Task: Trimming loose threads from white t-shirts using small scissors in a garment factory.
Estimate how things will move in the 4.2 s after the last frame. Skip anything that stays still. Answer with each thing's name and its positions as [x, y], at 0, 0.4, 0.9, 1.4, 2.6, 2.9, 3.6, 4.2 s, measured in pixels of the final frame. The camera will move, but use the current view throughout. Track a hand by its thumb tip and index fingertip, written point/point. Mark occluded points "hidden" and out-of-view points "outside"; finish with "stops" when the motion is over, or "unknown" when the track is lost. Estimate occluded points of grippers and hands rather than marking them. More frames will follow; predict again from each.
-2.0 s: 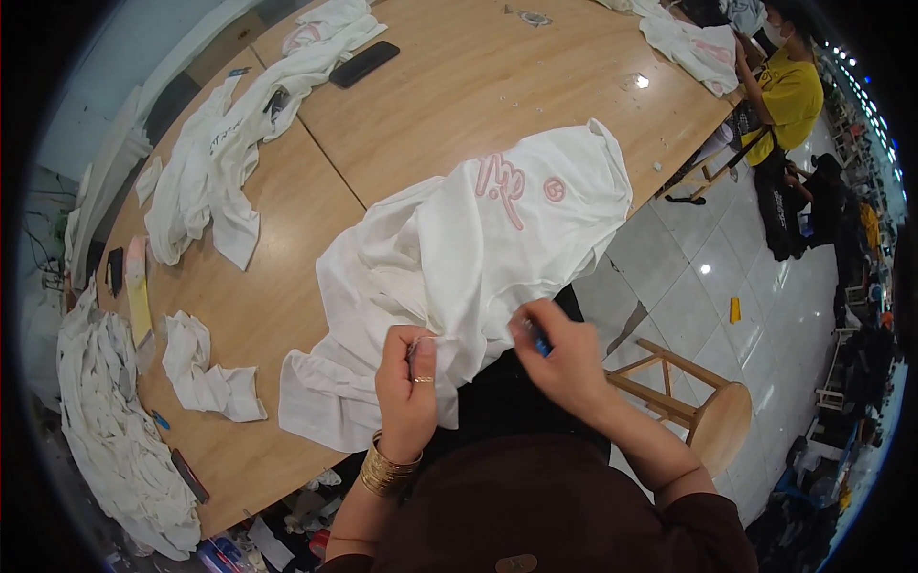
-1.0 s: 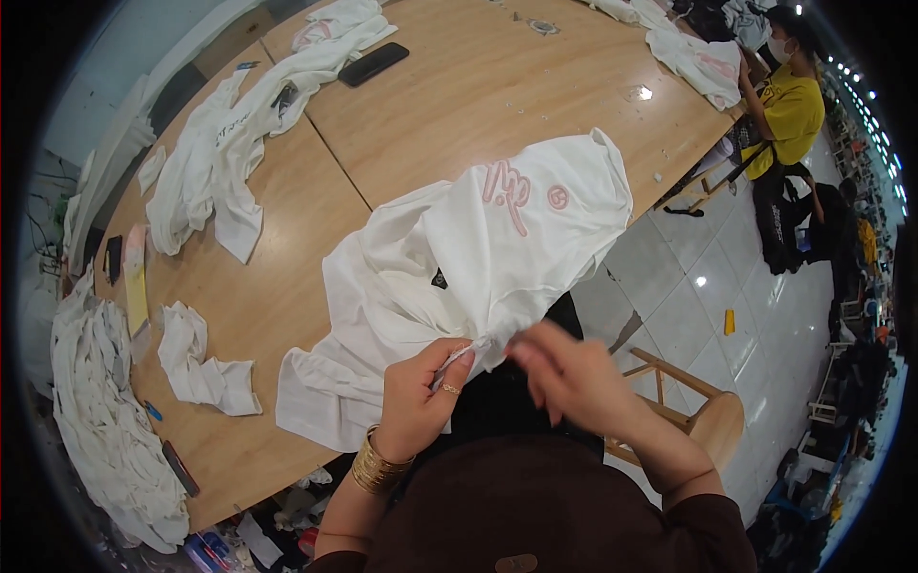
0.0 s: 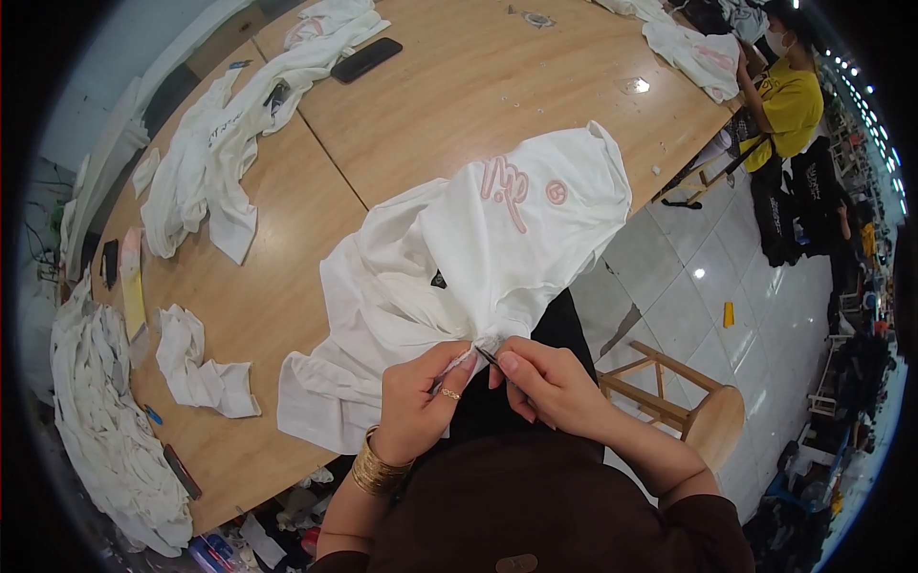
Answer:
white t-shirt with pink lettering: [459, 274] [460, 275] [459, 274] [458, 277] [458, 275] [458, 275] [455, 274] [520, 243]
small blue thread snips: [495, 361] [497, 363] [493, 355] [491, 358] [496, 362] [498, 360] [495, 358] [486, 339]
left hand: [468, 362]/[472, 347] [469, 365]/[474, 349] [469, 366]/[474, 350] [468, 365]/[474, 350] [470, 367]/[475, 349] [475, 367]/[479, 348] [464, 363]/[472, 345] [434, 347]/[435, 341]
right hand: [501, 357]/[505, 384] [508, 358]/[514, 390] [503, 355]/[512, 391] [498, 360]/[513, 382] [506, 361]/[519, 392] [507, 361]/[519, 386] [504, 354]/[513, 391] [466, 353]/[477, 332]

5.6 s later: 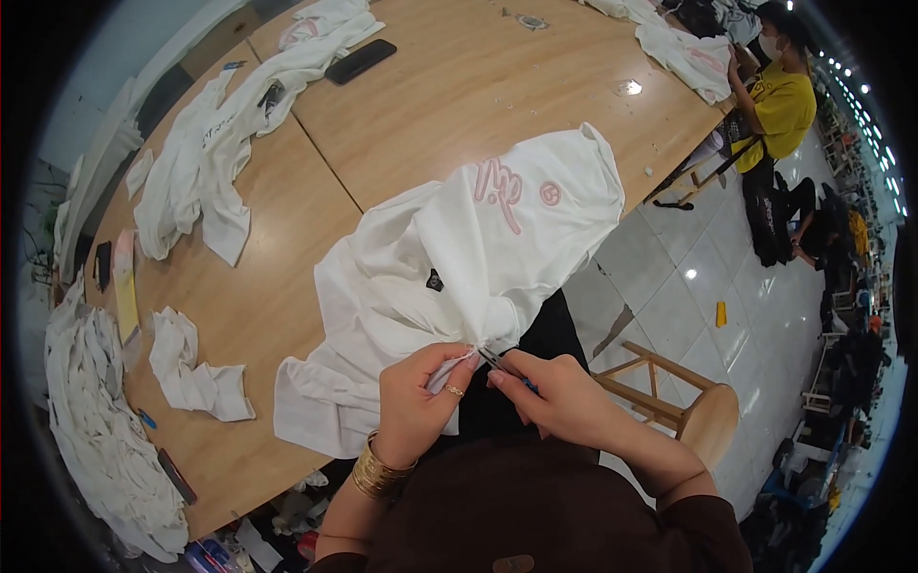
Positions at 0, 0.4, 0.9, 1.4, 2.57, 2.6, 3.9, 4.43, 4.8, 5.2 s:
small blue thread snips: [508, 371] [508, 375] [509, 381] [495, 363] [490, 359] [491, 359] [492, 362] [497, 355] [499, 362] [511, 370]
right hand: [498, 378]/[513, 385] [498, 343]/[508, 378] [505, 354]/[510, 402] [503, 354]/[508, 396] [499, 355]/[511, 396] [498, 355]/[511, 396] [502, 359]/[517, 398] [503, 350]/[511, 391] [500, 344]/[510, 389] [518, 342]/[516, 386]

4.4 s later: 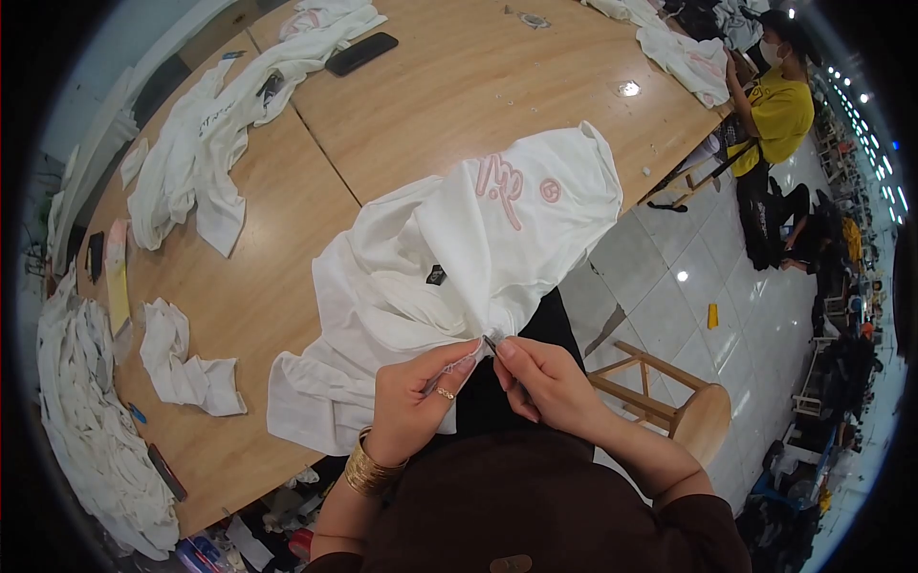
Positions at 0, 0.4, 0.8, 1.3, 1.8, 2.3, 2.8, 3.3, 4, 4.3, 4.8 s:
small blue thread snips: [496, 350] [499, 356] [511, 364] [496, 357] [494, 348] [496, 356] [492, 342] [498, 357] [494, 348] [538, 349] [531, 329]
left hand: [466, 366]/[472, 345] [465, 364]/[472, 346] [464, 361]/[473, 347] [461, 363]/[471, 346] [463, 363]/[473, 348] [461, 365]/[471, 347] [470, 369]/[479, 350] [460, 366]/[470, 351] [468, 369]/[479, 350] [461, 365]/[472, 352] [438, 337]/[443, 341]
right hand: [503, 344]/[509, 386] [500, 338]/[510, 384] [519, 336]/[515, 381] [505, 356]/[519, 393] [501, 352]/[516, 377] [502, 361]/[521, 383] [505, 338]/[514, 380] [507, 355]/[524, 394] [500, 350]/[512, 376] [508, 339]/[514, 329] [510, 329]/[512, 319]

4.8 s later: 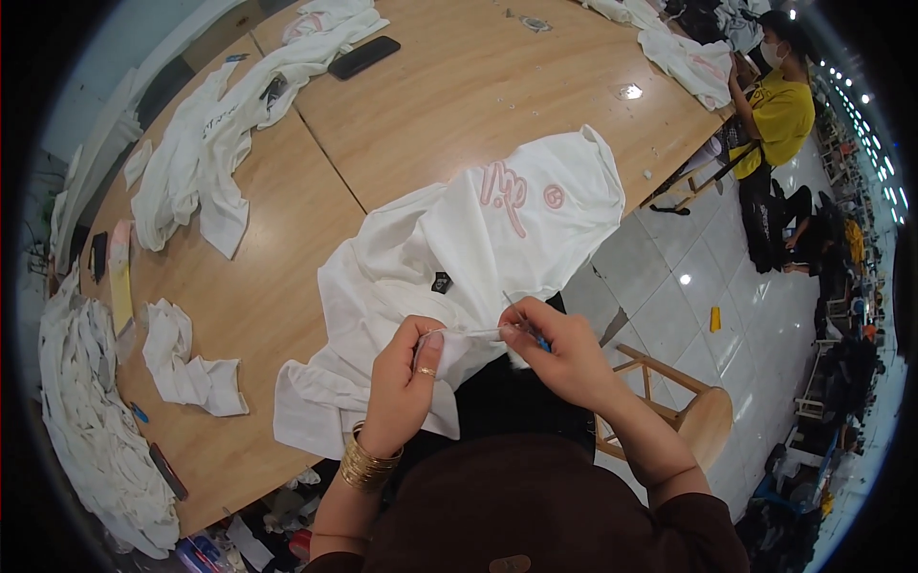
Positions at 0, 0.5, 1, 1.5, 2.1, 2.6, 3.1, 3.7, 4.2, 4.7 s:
small blue thread snips: [532, 332] [526, 328] [512, 373] [510, 372] [525, 360] [503, 364] [500, 363] [502, 360] [501, 361] [499, 353]
left hand: [439, 340]/[444, 343] [463, 357]/[462, 354] [468, 359]/[468, 351] [468, 360]/[468, 351] [472, 363]/[476, 350] stops
right hand: [511, 332]/[513, 322] [511, 340]/[518, 329] [519, 349]/[500, 378] [518, 350]/[500, 379] [530, 331]/[513, 363] [517, 358]/[507, 385] [510, 359]/[513, 383] [513, 359]/[516, 385] [508, 370]/[517, 379] [503, 365]/[517, 361]

